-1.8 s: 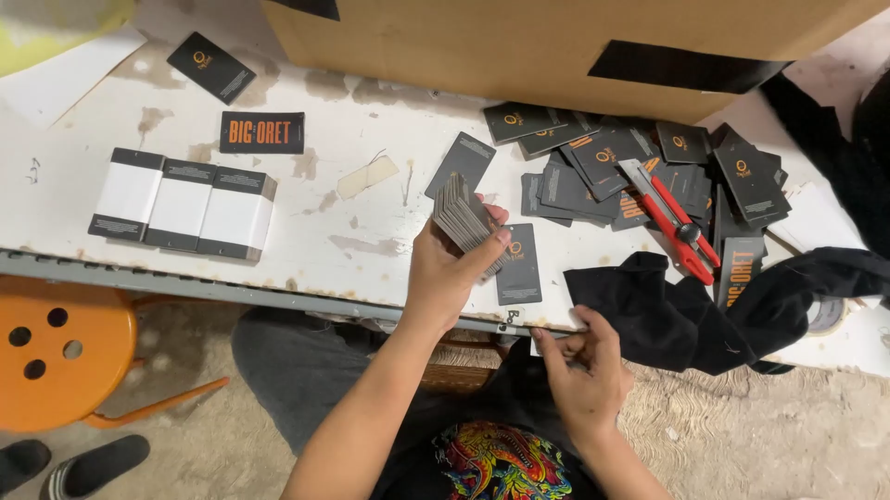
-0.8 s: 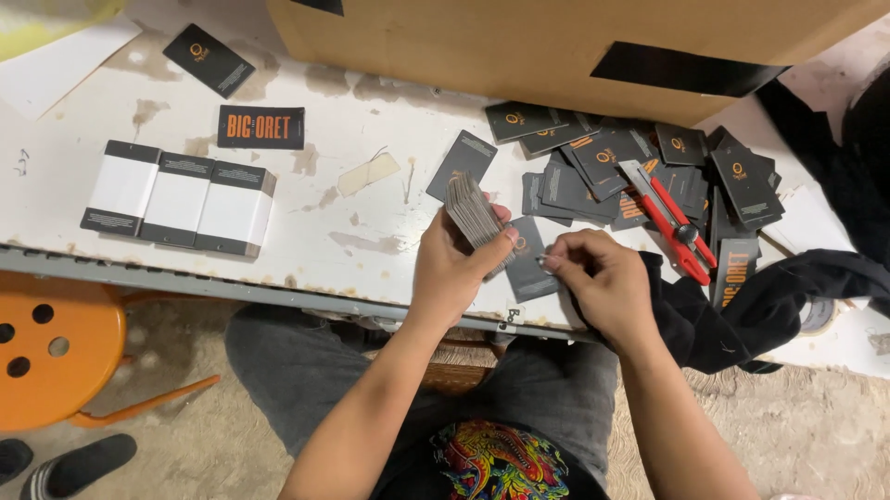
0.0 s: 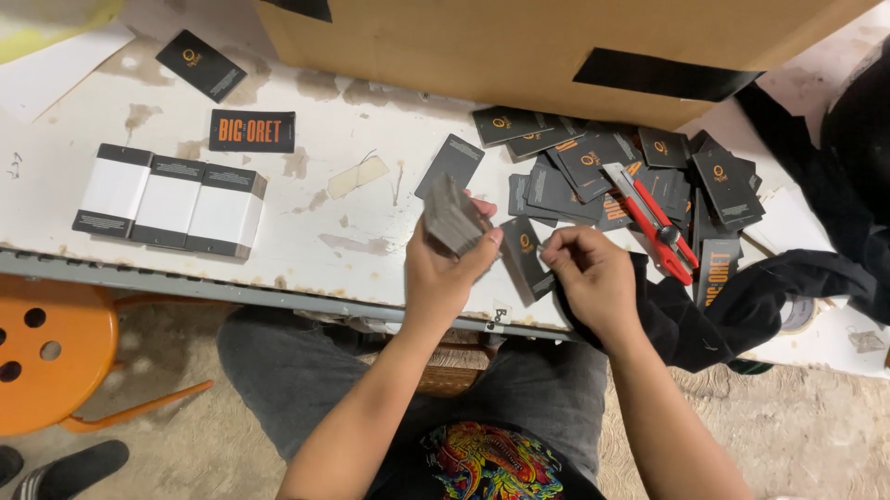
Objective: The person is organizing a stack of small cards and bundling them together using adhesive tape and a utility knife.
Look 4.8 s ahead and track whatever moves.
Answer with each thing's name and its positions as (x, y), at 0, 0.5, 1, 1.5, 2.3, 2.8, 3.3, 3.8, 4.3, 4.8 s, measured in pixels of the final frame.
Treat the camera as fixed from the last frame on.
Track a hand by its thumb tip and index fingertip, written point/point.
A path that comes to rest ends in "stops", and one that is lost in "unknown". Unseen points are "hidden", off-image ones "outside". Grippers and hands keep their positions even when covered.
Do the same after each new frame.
stack of black cards: (456, 218) (473, 210) (476, 213) stops
black card with orange logo: (527, 260) (520, 281) stops
small white scrap: (542, 251) (531, 274) (537, 262) (547, 243) (526, 259) (543, 254) (535, 259) (520, 312) (506, 365) (528, 331)
left hand: (500, 233)/(470, 199) (511, 206)/(478, 189) (518, 212)/(481, 191) (517, 214)/(482, 192) (520, 218)/(481, 195) (521, 219)/(484, 196) (523, 218)/(483, 196) (522, 219)/(484, 198) stops
right hand: (543, 251)/(550, 251) (532, 265)/(542, 268) (542, 248)/(547, 246) (552, 235)/(561, 232) (531, 261)/(537, 253) (548, 243)/(551, 240) (531, 251)/(546, 248) (529, 258)/(527, 269) (510, 363)/(517, 370) (533, 327)/(542, 348)

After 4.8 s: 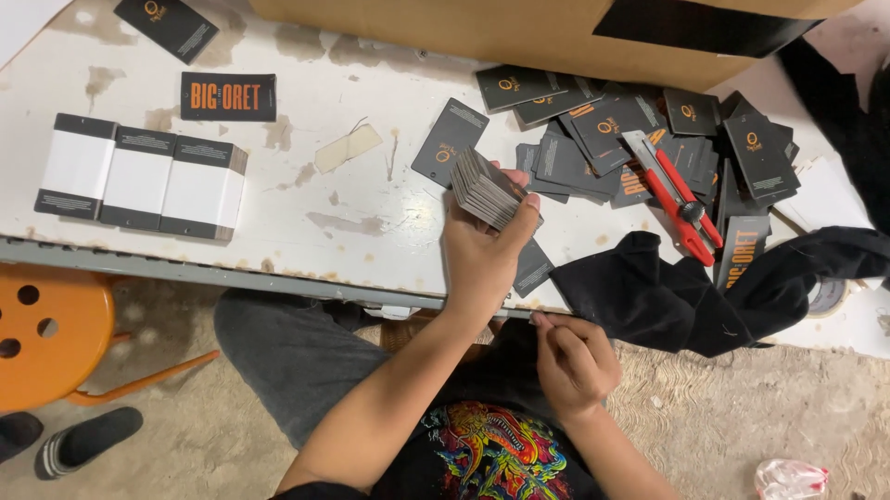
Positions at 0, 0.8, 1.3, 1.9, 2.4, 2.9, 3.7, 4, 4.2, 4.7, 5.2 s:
stack of black cards: (488, 192) (499, 195) (498, 192) (498, 192) (500, 192) (500, 191) (502, 192) stops
black cloth: (712, 301) (736, 315) (722, 298) (708, 282) (722, 287) (730, 287) stops
left hand: (531, 200)/(496, 174) (541, 216)/(505, 184) (540, 215)/(507, 182) (542, 211)/(505, 180) (542, 211)/(506, 180) stops
right hand: (541, 314)/(550, 336) (574, 290)/(579, 280) (562, 278)/(543, 270) (559, 252)/(537, 249) (558, 259)/(540, 258) (563, 278)/(546, 282) (564, 270)/(549, 277) (555, 266)/(544, 273) (559, 254)/(542, 266) (556, 256)/(541, 266) (566, 269)/(551, 277)

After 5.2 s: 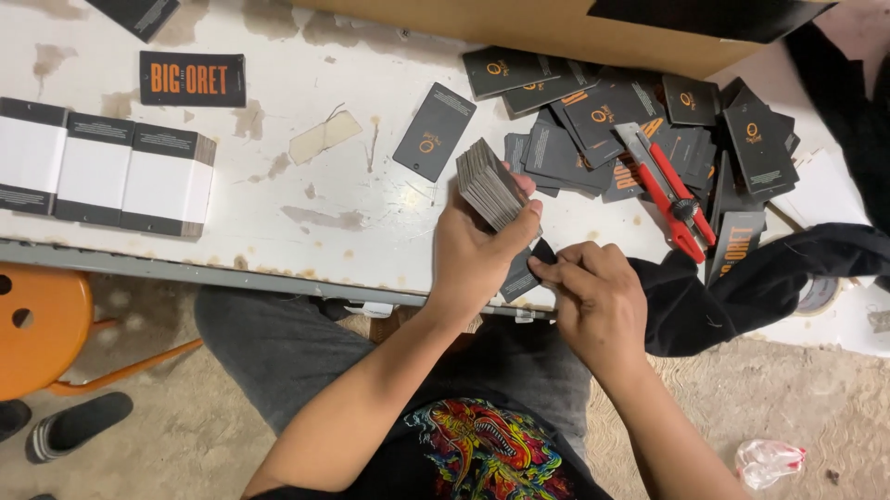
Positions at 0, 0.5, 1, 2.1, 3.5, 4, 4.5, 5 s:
stack of black cards: (491, 186) (473, 194) (467, 192) (473, 194) (488, 187) stops
black cloth: (720, 306) (734, 306) (751, 299) (743, 306) (711, 296) (700, 295) stops
left hand: (534, 213)/(497, 173) (518, 200)/(491, 169) (512, 205)/(486, 166) (517, 206)/(488, 163) (534, 213)/(494, 174) stops
right hand: (552, 268)/(537, 276) (582, 284)/(570, 278) (614, 262)/(605, 259) (571, 243)/(577, 235) (545, 245)/(528, 253) (547, 256)/(526, 260) (548, 259)/(530, 267) (546, 251)/(527, 260)

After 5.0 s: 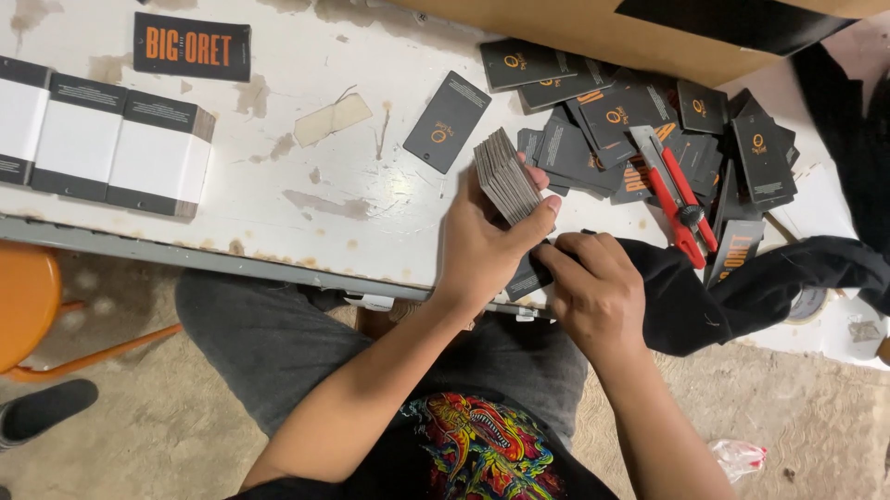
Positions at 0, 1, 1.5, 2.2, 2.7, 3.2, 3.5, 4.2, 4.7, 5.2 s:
stack of black cards: (508, 178) (496, 181) (482, 249) (457, 280) (441, 261) (436, 292) (431, 293) (463, 307) (468, 252) (478, 250)
black card with orange logo: (524, 279) (524, 279) (578, 252) (668, 226) (750, 202) stops
black cloth: (720, 303) (783, 283) (841, 282) (779, 312) (779, 312) (779, 312) (779, 312) (779, 312) (779, 312) (814, 292)
red utility knife: (674, 197) (674, 197) (674, 197) (674, 197) (674, 197) (674, 197) (674, 197) (674, 197) (674, 197) (628, 224)
left hand: (551, 210)/(507, 167) (546, 192)/(516, 154) (511, 289)/(510, 233) (490, 310)/(493, 254) (492, 295)/(485, 240) (463, 339)/(478, 281) (464, 339)/(483, 275) (513, 361)/(514, 273) (459, 216)/(462, 207) (455, 207)/(466, 217)
right hand: (558, 249)/(537, 257) (536, 289)/(571, 255) (596, 267)/(608, 257) (722, 125)/(714, 100) (490, 288)/(492, 273) (462, 312)/(474, 215) (563, 220)/(582, 183) (497, 301)/(465, 265) (474, 259)/(483, 229) (639, 247)/(662, 221)

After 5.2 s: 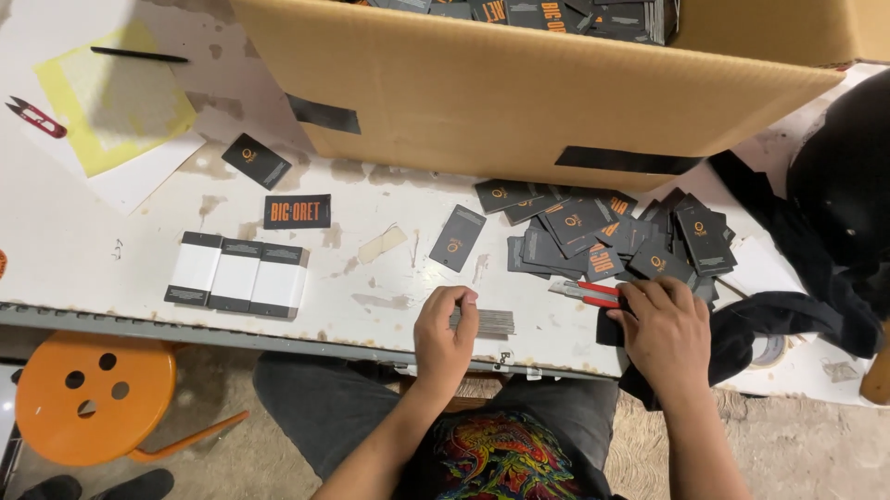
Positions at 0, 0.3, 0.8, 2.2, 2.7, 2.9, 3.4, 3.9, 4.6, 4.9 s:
black cloth: (730, 333) (695, 348) (668, 330) (662, 321) (703, 322) (707, 294) (708, 288) (755, 288) (822, 287) (822, 287)
red utility knife: (598, 294) (540, 282) (430, 209) (444, 212) stops
white and yellow paper strip: hidden hidden hidden hidden hidden hidden hidden (812, 255) (784, 241) (825, 225)
left hand: (467, 295)/(475, 300) (467, 295)/(475, 301) (467, 296)/(476, 302) (470, 291)/(479, 275) (471, 292)/(481, 278) (472, 291)/(484, 282) (469, 293)/(481, 281) (472, 293)/(482, 282) (470, 294)/(479, 278) (459, 297)/(462, 270)
right hand: (609, 311)/(623, 290) (550, 298)/(564, 272) (446, 219)/(450, 193) (731, 299)/(727, 291) (838, 318)/(833, 305) (737, 290)/(734, 274) (711, 292)/(705, 261) unknown

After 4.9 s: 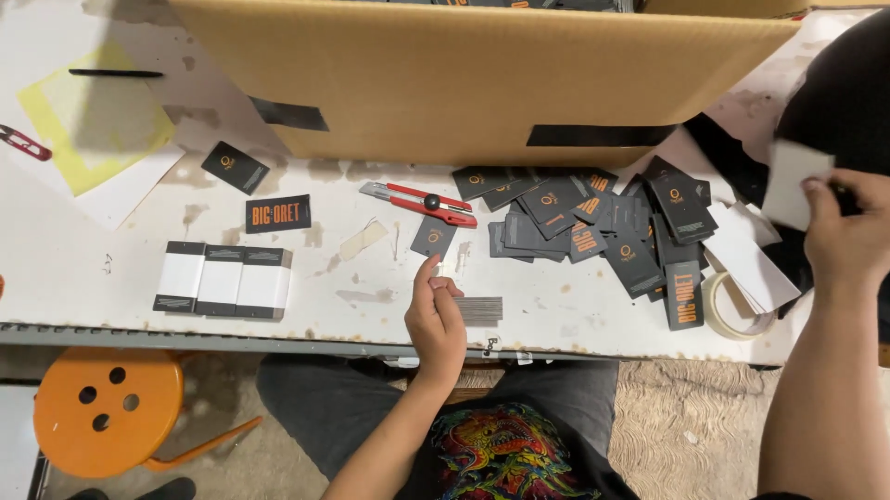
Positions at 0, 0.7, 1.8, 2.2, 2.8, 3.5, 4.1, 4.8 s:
stack of black cards: (474, 310) hidden (468, 310) (483, 284) (487, 302) (494, 298) stops
white and yellow paper strip: (797, 183) (487, 300) (480, 305) (479, 282) (483, 309) (491, 317) (483, 324) (491, 331)
left hand: (435, 285)/(437, 258) (452, 284)/(469, 272) (473, 329)/(471, 295) (479, 302)/(467, 277) (486, 316)/(478, 288) (477, 290)/(486, 278) (486, 285)/(474, 253) (483, 275)/(491, 272)
right hand: (814, 185)/(824, 174) (493, 320)/(500, 291) (481, 320)/(487, 294) (494, 306)/(519, 233) (497, 323)/(530, 251) (487, 315)/(489, 268) (503, 312)/(519, 263) (508, 308)/(519, 282)

